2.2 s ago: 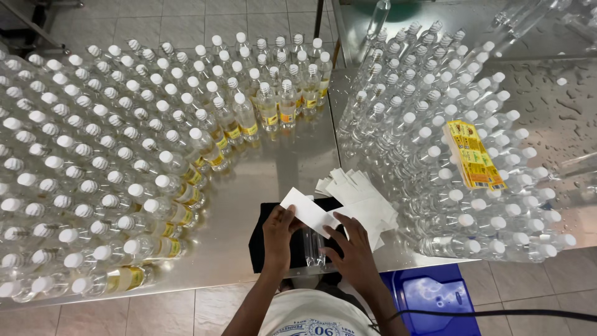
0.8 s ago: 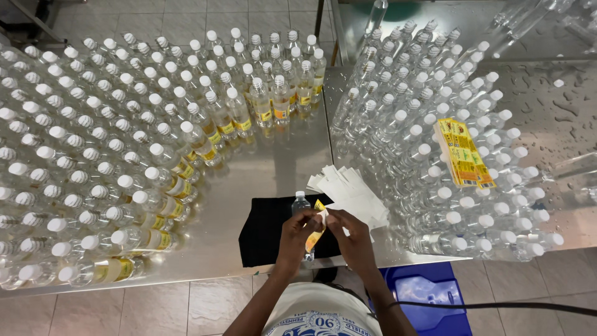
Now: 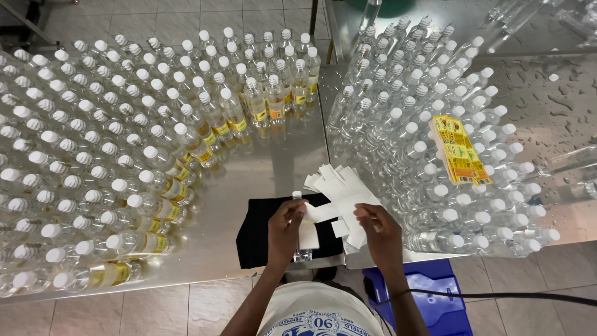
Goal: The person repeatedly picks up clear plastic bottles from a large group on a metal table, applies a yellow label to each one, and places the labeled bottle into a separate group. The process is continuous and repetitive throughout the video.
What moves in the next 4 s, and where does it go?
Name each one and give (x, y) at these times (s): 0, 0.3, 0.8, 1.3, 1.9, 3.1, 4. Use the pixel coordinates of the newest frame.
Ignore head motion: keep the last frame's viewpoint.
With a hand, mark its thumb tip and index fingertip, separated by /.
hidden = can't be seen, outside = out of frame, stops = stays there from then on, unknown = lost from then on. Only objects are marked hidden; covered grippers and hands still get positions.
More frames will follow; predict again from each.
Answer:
yellow label: (308, 229) (313, 220) (313, 225) (326, 234) (421, 225) (299, 216) (299, 243)
left hand: (302, 208)/(306, 200) (307, 211)/(311, 202) (322, 227)/(320, 210) (317, 213)/(330, 211) (331, 176)/(322, 170) (295, 217)/(294, 220) (292, 244)/(293, 251)
right hand: (360, 214)/(356, 205) (327, 216)/(323, 215) (323, 224)/(319, 217) (330, 225)/(326, 219) (448, 232)/(445, 230) (328, 233)/(326, 231) (311, 243)/(314, 244)

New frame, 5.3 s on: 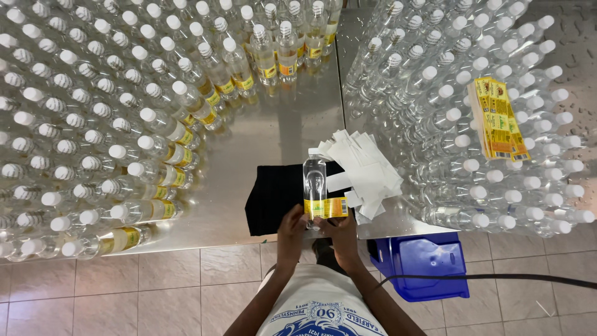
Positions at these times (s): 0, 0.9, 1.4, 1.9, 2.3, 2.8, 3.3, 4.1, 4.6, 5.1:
clear plastic bottle: (315, 187) (260, 208) (209, 159) hidden hidden hidden (197, 128) stops
yellow label: (325, 208) (280, 213) (223, 163) hidden hidden hidden (206, 135) stops
clear plastic bottle: hidden hidden hidden hidden hidden hidden hidden (387, 73) (350, 118) (309, 191)
yellow label: hidden hidden hidden hidden (500, 109) (448, 125) (290, 206) (242, 220) (263, 205) (286, 205)
left hand: (308, 216)/(301, 204) (289, 225)/(278, 202) (233, 168)/(214, 160) (207, 143)/(212, 146) (258, 162)/(245, 158) (352, 172)/(348, 160) (284, 204)/(282, 205) (233, 217)/(230, 217) (251, 204)/(254, 204) (280, 190)/(288, 182)
right hand: (313, 217)/(329, 206) (280, 227)/(277, 193) (314, 205)/(321, 180) (434, 191)/(439, 179) (509, 124)/(517, 124) (461, 144)/(467, 133) (386, 76)/(415, 56) (371, 71)/(402, 60) (340, 124)/(363, 104) (297, 178)/(319, 165)

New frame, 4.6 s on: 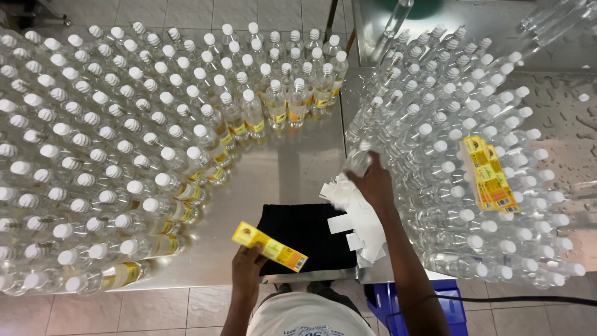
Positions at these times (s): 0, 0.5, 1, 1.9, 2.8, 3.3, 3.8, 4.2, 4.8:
clear plastic bottle: (355, 166) (314, 233) (321, 230) stops
yellow label: (270, 246) (293, 248) (309, 250) (361, 234) (382, 259) (367, 259) (371, 250) (368, 252) (350, 242)
left hand: (259, 244)/(261, 244) (289, 232)/(296, 224) (301, 238)/(316, 239) (351, 233)/(353, 228) (372, 231)/(372, 227) (360, 231)/(364, 227) (361, 243)/(364, 235) (355, 243)/(361, 240) (326, 247)/(334, 249)
right hand: (346, 171)/(368, 154) (303, 220)/(324, 207) (320, 229)/(318, 216) (359, 245)/(366, 225) (384, 231)/(383, 237) (382, 233)/(383, 241) (366, 244)/(362, 242) (365, 245)/(363, 246) (409, 233)/(406, 232)

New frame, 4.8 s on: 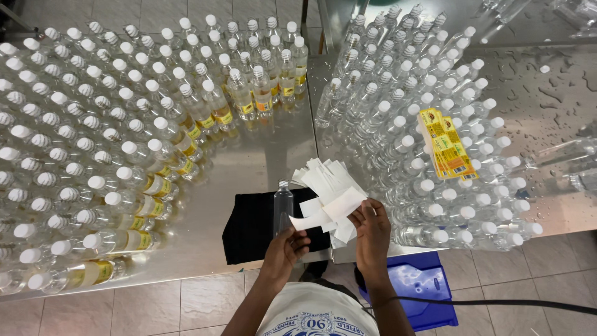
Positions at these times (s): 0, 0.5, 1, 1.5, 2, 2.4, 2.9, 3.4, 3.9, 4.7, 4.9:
yellow label: (312, 219) (324, 220) (324, 219) (296, 209) (294, 210) (315, 207) (260, 214) (274, 220) (286, 232) stops
left hand: (291, 227)/(299, 229) (318, 217)/(321, 213) (306, 211)/(311, 208) (328, 218)/(332, 213) (324, 213)/(331, 213) (295, 205)/(300, 196) (246, 211)/(251, 201) (239, 216)/(253, 208) (261, 233)/(258, 233) (263, 235)/(252, 228) (263, 235)/(252, 228)
right hand: (365, 204)/(363, 204) (332, 213)/(328, 209) (348, 241)/(333, 212) (332, 221)/(326, 207) (334, 215)/(323, 202) (360, 203)/(346, 196) (343, 204)/(351, 190) (290, 229)/(290, 224) (305, 235)/(309, 228) (300, 232)/(309, 222) (301, 232)/(309, 222)

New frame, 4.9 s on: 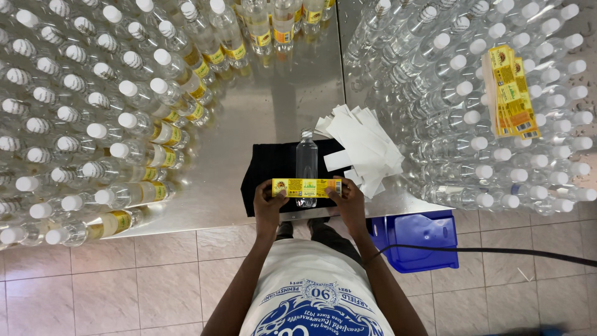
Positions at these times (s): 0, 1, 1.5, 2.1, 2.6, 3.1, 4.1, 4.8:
clear plastic bottle: (307, 170) (307, 172) (302, 173) (238, 236) (254, 311) (265, 294) (192, 148) hidden
yellow label: (307, 189) (307, 187) (312, 183) (262, 217) (276, 268) (292, 244) hidden hidden
left hand: (284, 190)/(272, 182) (289, 189)/(275, 180) (297, 193)/(285, 181) (255, 256)/(235, 250) (296, 314)/(261, 309) (307, 278)/(279, 257) (220, 151)/(202, 148) (294, 110)/(275, 100)
right hand: (326, 189)/(333, 177) (312, 202)/(338, 190) (311, 200)/(335, 184) (281, 241)/(266, 217) (298, 292)/(281, 251) (316, 277)/(323, 224) (355, 186)/(358, 168) (512, 133)/(518, 125)

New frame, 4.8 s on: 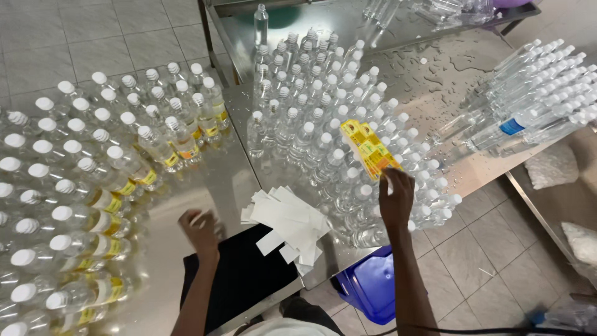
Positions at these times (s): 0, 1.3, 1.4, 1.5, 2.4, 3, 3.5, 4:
clear plastic bottle: hidden (244, 268) (244, 267) (240, 271) (231, 281) stops
yellow label: (371, 151) (296, 207) (276, 220) (261, 231) (228, 262) (240, 259) (264, 272) (284, 270)
left hand: (214, 214)/(194, 212) (249, 247)/(226, 252) (247, 250)/(223, 248) (233, 255)/(221, 247) (218, 269)/(225, 267) (231, 260)/(235, 255) (254, 252)/(257, 249) (271, 249)/(277, 247)
right hand: (380, 179)/(383, 172) (316, 216)/(316, 212) (295, 230)/(295, 225) (283, 244)/(282, 238) (233, 277)/(234, 253) (245, 277)/(242, 251) (263, 261)/(258, 246) (280, 246)/(276, 244)

